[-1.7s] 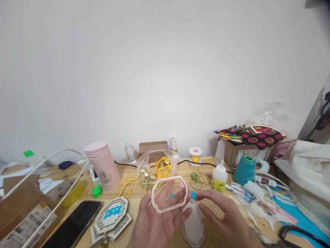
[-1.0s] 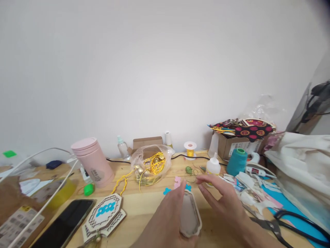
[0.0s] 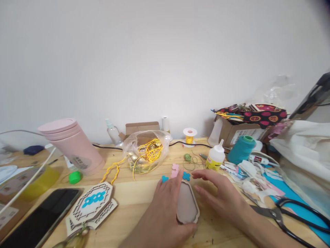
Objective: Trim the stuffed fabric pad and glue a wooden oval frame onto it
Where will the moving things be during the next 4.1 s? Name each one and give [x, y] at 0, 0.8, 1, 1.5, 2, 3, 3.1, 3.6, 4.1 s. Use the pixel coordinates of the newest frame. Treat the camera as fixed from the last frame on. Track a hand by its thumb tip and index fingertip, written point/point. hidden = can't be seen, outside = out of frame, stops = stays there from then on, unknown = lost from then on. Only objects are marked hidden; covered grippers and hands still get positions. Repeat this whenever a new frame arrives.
wooden oval frame: [187, 203] [186, 206] [185, 206] [185, 206] [185, 206] [187, 201] [188, 199] [186, 209] [187, 211]
left hand: [192, 226]/[184, 172] [185, 230]/[180, 173] [186, 232]/[181, 174] [178, 226]/[182, 179] [183, 233]/[182, 179] [183, 216]/[179, 172] [178, 207]/[180, 174] [180, 194]/[185, 182] [181, 193]/[187, 183]
right hand: [198, 185]/[193, 175] [198, 225]/[186, 183] [197, 227]/[186, 182] [197, 228]/[186, 183] [197, 231]/[186, 183] [194, 203]/[189, 176] [194, 195]/[192, 176] [191, 197]/[184, 191] [190, 197]/[184, 189]

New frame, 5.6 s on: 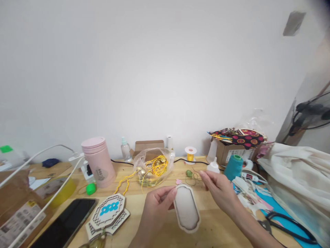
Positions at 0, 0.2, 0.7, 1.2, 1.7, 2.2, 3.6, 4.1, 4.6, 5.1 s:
wooden oval frame: [186, 208] [186, 206] [187, 202] [184, 216] [178, 200] [180, 199] [180, 187] [179, 184] [179, 185] [175, 185]
stuffed white fabric pad: [186, 208] [186, 206] [187, 203] [184, 216] [178, 200] [180, 199] [180, 187] [179, 184] [179, 185] [175, 185]
left hand: [178, 189]/[182, 186] [177, 186]/[182, 183] [177, 188]/[180, 186] [175, 209]/[182, 182] [169, 191]/[172, 174] [174, 192]/[173, 174] [182, 191]/[183, 210] [182, 191]/[183, 208] [181, 194]/[182, 211] [187, 193]/[185, 185]
right hand: [198, 172]/[204, 188] [190, 185]/[192, 200] [190, 188]/[194, 203] [186, 197]/[189, 216] [177, 224]/[173, 205] [177, 216]/[177, 204] [186, 189]/[184, 196] [186, 193]/[181, 192] [185, 198]/[180, 195] [187, 198]/[182, 196]

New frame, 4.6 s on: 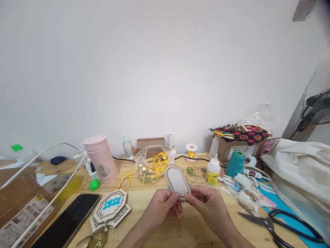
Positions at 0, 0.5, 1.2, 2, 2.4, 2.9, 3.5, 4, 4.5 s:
wooden oval frame: [178, 182] [175, 182] [178, 180] [187, 195] [185, 197] [185, 205] [193, 202] [184, 192] [180, 187]
stuffed white fabric pad: [178, 182] [175, 182] [178, 180] [187, 195] [185, 198] [185, 206] [193, 202] [184, 192] [180, 187]
left hand: [181, 191]/[181, 207] [186, 190]/[185, 182] [179, 186]/[182, 183] [183, 194]/[188, 200] [181, 193]/[187, 196] [183, 193]/[188, 190] [187, 195]/[194, 202] [180, 188]/[185, 190] [177, 184]/[183, 192]
right hand: [184, 195]/[179, 192] [187, 195]/[181, 193] [185, 190]/[184, 195] [191, 181]/[184, 183] [190, 186]/[185, 191] [187, 191]/[183, 195] [194, 179]/[190, 185] [189, 182]/[195, 199] [183, 192]/[186, 203]

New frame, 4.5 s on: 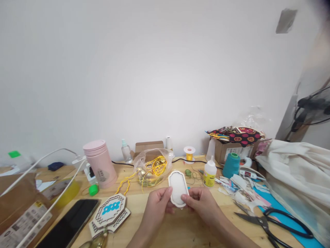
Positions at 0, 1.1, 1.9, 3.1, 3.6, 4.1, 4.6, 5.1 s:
wooden oval frame: [178, 189] [179, 183] [181, 187] [175, 200] [173, 202] [174, 205] stops
stuffed white fabric pad: [178, 189] [179, 183] [181, 187] [175, 200] [173, 202] [174, 205] stops
crumpled white tissue scrap: [239, 182] [239, 182] [239, 182] [239, 181] [242, 179] [181, 187] [180, 189] [179, 191]
left hand: [175, 186]/[181, 194] [182, 196]/[183, 196] [187, 202]/[186, 207] [167, 180]/[180, 179] [169, 183]/[179, 180] [169, 181]/[180, 186] [168, 182]/[178, 190] [167, 181]/[181, 186]
right hand: [180, 194]/[184, 204] [182, 191]/[181, 196] [185, 186]/[186, 196] [244, 194]/[243, 195] [250, 172]/[261, 180] [184, 193]/[181, 196] [179, 211]/[181, 213] [184, 191]/[183, 197]

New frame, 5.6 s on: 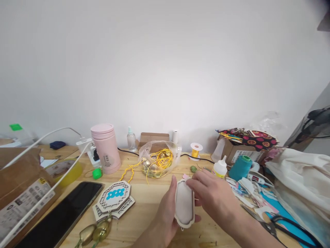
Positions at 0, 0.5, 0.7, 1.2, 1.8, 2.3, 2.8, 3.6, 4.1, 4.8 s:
wooden oval frame: [184, 203] [180, 198] [182, 200] [180, 200] [179, 200] [180, 202] [182, 204] [178, 197] [175, 191] [177, 195]
stuffed white fabric pad: [184, 203] [180, 198] [181, 201] [179, 205] [177, 200] [179, 206] [181, 205] [178, 196] [175, 191] [177, 195]
crumpled white tissue scrap: [187, 180] [187, 178] [179, 180] hidden hidden hidden hidden hidden [199, 176] [184, 183]
left hand: [180, 177]/[194, 187] [171, 174]/[186, 181] [174, 176]/[187, 186] [174, 176]/[187, 180] [176, 176]/[188, 181] [176, 175]/[188, 188] [177, 176]/[191, 190] [174, 173]/[189, 177] [165, 170]/[184, 170] [173, 172]/[187, 179]
right hand: [193, 187]/[191, 191] [190, 182]/[185, 183] [184, 181]/[181, 185] [176, 192]/[178, 199] [177, 199]/[178, 208] [177, 197]/[179, 199] [182, 186]/[180, 191] [183, 211]/[182, 220] [205, 177]/[197, 178] [186, 188]/[187, 190]

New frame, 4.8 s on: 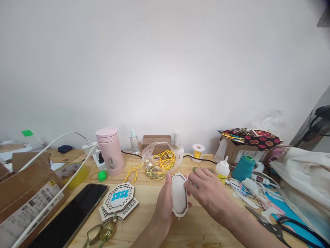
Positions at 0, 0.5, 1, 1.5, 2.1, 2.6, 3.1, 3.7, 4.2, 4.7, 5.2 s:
wooden oval frame: [179, 195] [179, 199] [181, 200] [177, 194] [181, 196] [184, 192] [175, 189] [181, 195] [185, 195] [185, 197] [186, 198]
stuffed white fabric pad: [179, 195] [179, 199] [181, 200] [177, 194] [181, 196] [184, 194] [175, 189] [181, 195] [184, 195] [185, 197] [185, 200]
crumpled white tissue scrap: [186, 183] [185, 180] [181, 182] [185, 179] [187, 180] [188, 181] [194, 190] [191, 181] [189, 180] [187, 180] hidden
left hand: [175, 172]/[188, 179] [174, 173]/[188, 187] [174, 173]/[190, 187] [168, 171]/[183, 179] [172, 173]/[188, 184] [183, 180]/[191, 184] [166, 170]/[181, 171] [173, 172]/[187, 177] [181, 178]/[187, 179] [177, 176]/[190, 180] [183, 177]/[194, 183]
right hand: [188, 188]/[190, 190] [188, 183]/[192, 185] [187, 184]/[184, 188] [185, 189]/[177, 188] [186, 181]/[184, 182] [188, 185]/[191, 190] [191, 186]/[196, 194] [191, 181]/[190, 182] unknown

